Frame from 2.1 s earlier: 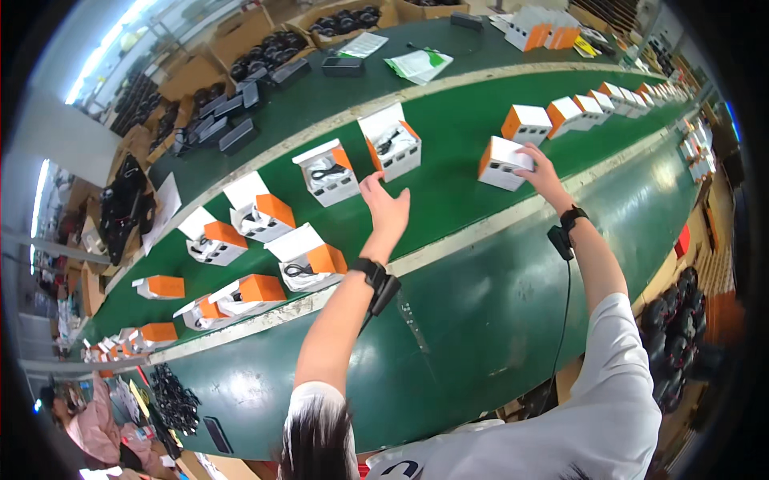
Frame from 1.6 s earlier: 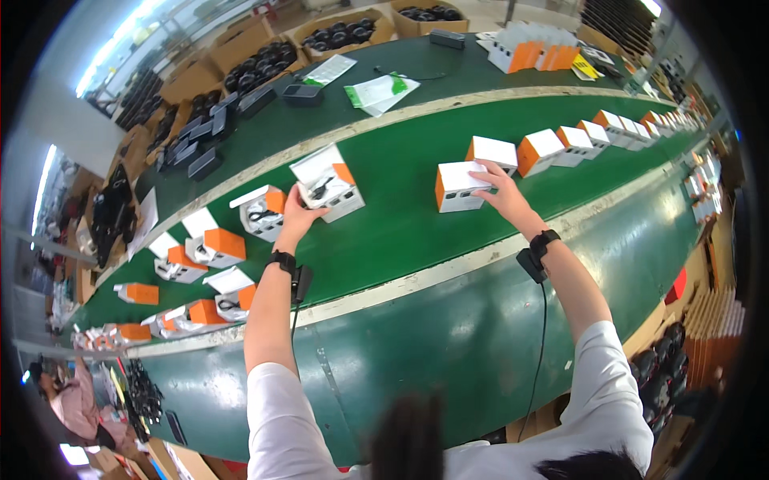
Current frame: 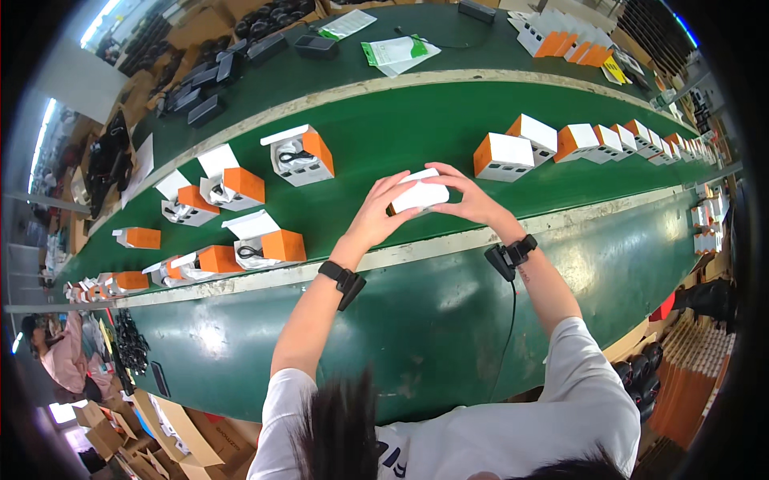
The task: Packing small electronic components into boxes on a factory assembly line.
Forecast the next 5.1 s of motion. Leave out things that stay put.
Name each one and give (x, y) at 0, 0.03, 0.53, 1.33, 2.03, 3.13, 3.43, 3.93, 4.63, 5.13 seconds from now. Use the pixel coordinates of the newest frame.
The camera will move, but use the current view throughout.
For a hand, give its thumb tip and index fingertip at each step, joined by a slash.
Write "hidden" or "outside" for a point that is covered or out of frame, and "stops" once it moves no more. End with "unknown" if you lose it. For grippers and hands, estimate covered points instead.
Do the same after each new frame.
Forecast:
white and orange box: (417, 193) (418, 194) (417, 193) (417, 189) (417, 172) (403, 164) stops
left hand: (417, 215)/(417, 183) (417, 215)/(418, 184) (415, 217)/(419, 199) (408, 214)/(408, 205) (384, 224)/(386, 213) (271, 247)/(266, 232) (266, 245)/(254, 236) (278, 255)/(269, 237) (266, 252)/(261, 242) (268, 254)/(262, 245)
right hand: (435, 208)/(423, 184) (436, 208)/(425, 185) (438, 207)/(430, 194) (441, 204)/(433, 191) (447, 182)/(442, 166) (303, 241)/(297, 232) (295, 246)/(291, 236) (296, 254)/(285, 241) (286, 232)/(284, 225) (291, 238)/(281, 228)

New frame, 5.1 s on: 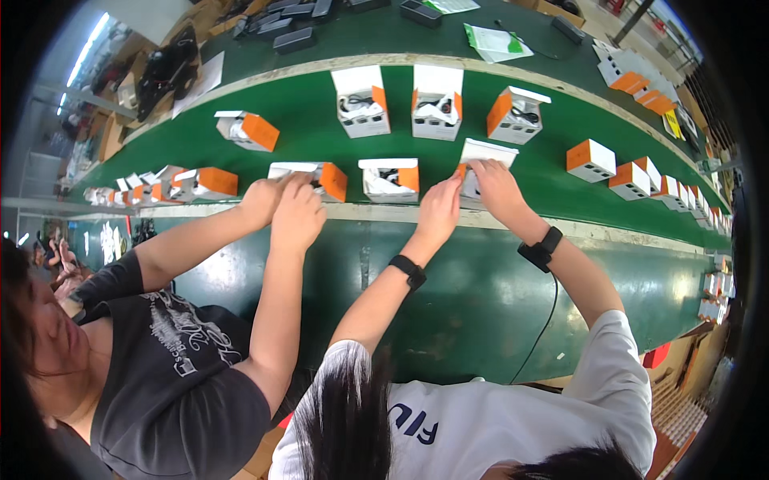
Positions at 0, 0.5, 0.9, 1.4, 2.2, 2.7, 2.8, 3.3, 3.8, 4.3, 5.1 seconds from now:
white and orange box: (481, 176) (481, 179) (478, 174) (480, 175) (479, 188) (476, 183) (480, 187) (548, 168) (545, 162) (541, 171) (541, 171)
white and orange box: (515, 116) (515, 116) (515, 116) (515, 116) (515, 116) (515, 116) (515, 116) (515, 116) (518, 119) (429, 233) (347, 286)
left hand: (458, 189)/(460, 179) (463, 188)/(464, 180) (457, 190)/(458, 181) (467, 194)/(471, 176) (466, 202)/(469, 179) (463, 211)/(474, 203) (465, 216)/(476, 209) (518, 148)/(496, 107) (510, 133)/(506, 105) (420, 258)/(410, 204) (348, 290)/(332, 257)
right hand: (482, 182)/(473, 169) (483, 188)/(474, 167) (480, 189)/(468, 162) (478, 191)/(471, 166) (489, 209)/(486, 185) (487, 214)/(485, 192) (488, 221)/(487, 195) (559, 190)/(563, 162) (553, 182)/(559, 155) (462, 250)/(470, 228) (365, 294)/(385, 273)

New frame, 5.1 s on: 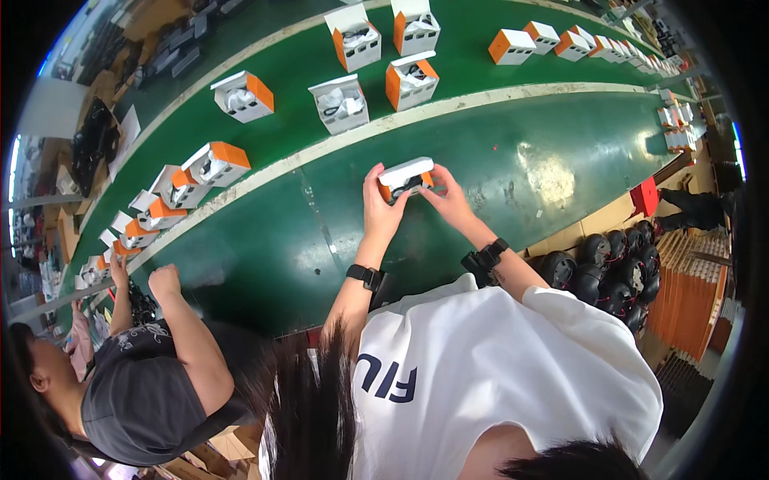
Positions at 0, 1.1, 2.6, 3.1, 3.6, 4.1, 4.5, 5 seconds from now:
white and orange box: (406, 181) (379, 189) (340, 210) (367, 181) (495, 55) (452, 26) stops
white and orange box: (341, 106) (341, 106) (341, 106) (341, 106) (341, 106) (330, 95) (332, 95) (338, 94)
left hand: (406, 187)/(381, 163) (378, 206)/(372, 195) (344, 227)/(349, 212) (327, 199)/(324, 183) (349, 129)/(331, 82) (338, 126)/(310, 88) (337, 121)/(317, 94) (341, 102)/(324, 91)
right hand: (420, 187)/(427, 163) (393, 179)/(398, 161) (366, 220)/(356, 195) (393, 196)/(387, 170) (506, 66)/(522, 47) (454, 101)/(453, 87) (346, 124)/(341, 100) (385, 96)/(385, 82)

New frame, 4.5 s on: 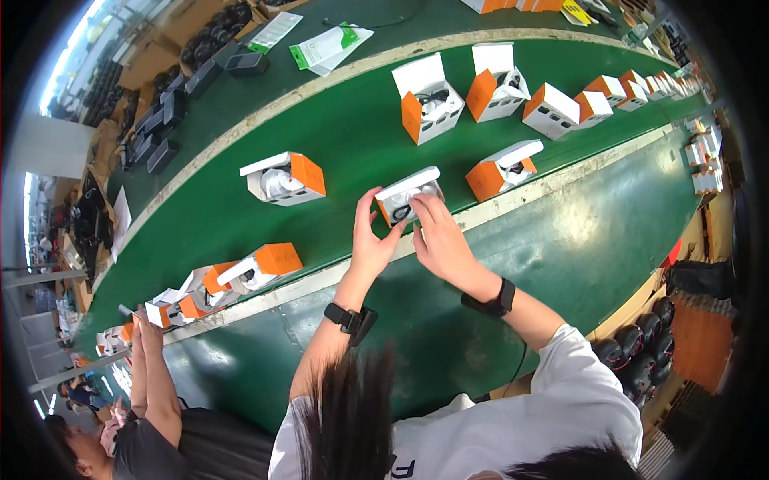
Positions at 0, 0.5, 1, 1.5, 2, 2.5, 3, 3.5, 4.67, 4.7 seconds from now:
white and orange box: (410, 200) (419, 196) (406, 198) (397, 198) (397, 203) (399, 202) (399, 196) (405, 188) (581, 134) (577, 130)
left hand: (405, 224)/(378, 188) (408, 199)/(388, 184) (406, 212)/(393, 201) (398, 213)/(365, 191) (400, 227)/(392, 207) (392, 231)/(393, 219) (389, 225)/(390, 219) (395, 218)/(396, 213) (463, 137)/(425, 105) (463, 138)/(425, 105)
right hand: (420, 230)/(414, 201) (467, 195)/(468, 180) (425, 209)/(420, 195) (410, 212)/(435, 161) (424, 217)/(416, 196) (423, 222)/(415, 203) (419, 219)/(417, 206) (423, 211)/(424, 196) (579, 151)/(594, 124) (577, 151)/(592, 123)

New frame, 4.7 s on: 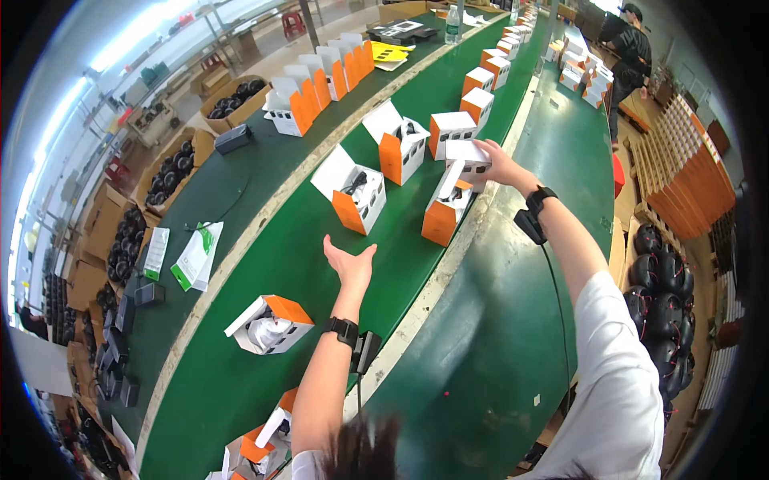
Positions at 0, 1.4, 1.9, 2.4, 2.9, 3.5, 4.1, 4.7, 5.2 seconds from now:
white and orange box: (467, 160) (494, 133) stops
white and orange box: (357, 197) (355, 207) (412, 444) (403, 467) (406, 471) stops
white and orange box: (447, 209) (448, 241) (462, 398) (458, 419) stops
white and orange box: (401, 148) (401, 148) (401, 148) (401, 148) (429, 122) (416, 175) (517, 461) outside outside
left hand: (375, 247)/(326, 237) (375, 233)/(336, 231) (430, 453)/(391, 449) (379, 468)/(370, 456) (362, 410)/(354, 402) (372, 468)/(365, 462) outside outside outside
right hand: (479, 179)/(475, 142) (439, 272)/(454, 217) (463, 411)/(470, 366) (468, 181)/(460, 153) (417, 134)/(434, 106) (427, 155)/(441, 153) (541, 461)/(553, 456) outside outside

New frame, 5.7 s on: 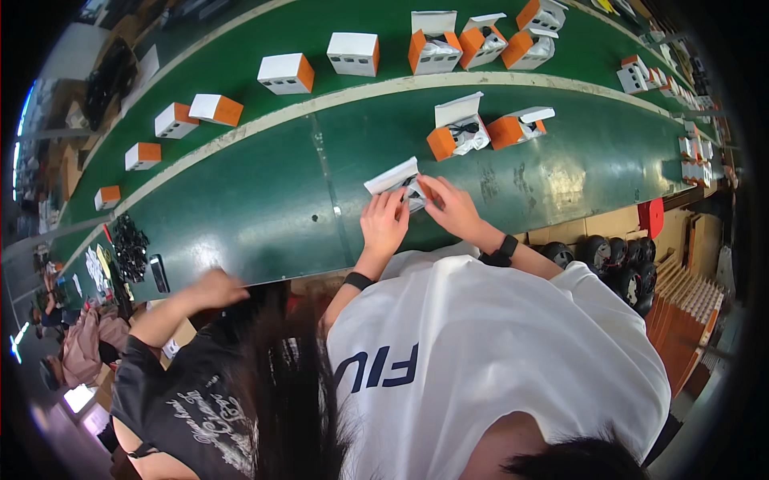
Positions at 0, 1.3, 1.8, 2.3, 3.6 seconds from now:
white and orange box: (401, 190) (402, 195) (499, 191) (620, 77) hidden
white and orange box: (542, 16) (542, 16) (542, 16) (542, 16) (608, 91)
left hand: (405, 203)/(404, 199) (396, 222)/(404, 206) (363, 136)/(367, 124) (262, 167)/(264, 160) (431, 177)/(414, 149)
right hand: (426, 205)/(419, 180) (422, 211)/(415, 193) (506, 223)/(506, 175) (616, 80)/(633, 86) (651, 141)/(652, 135)

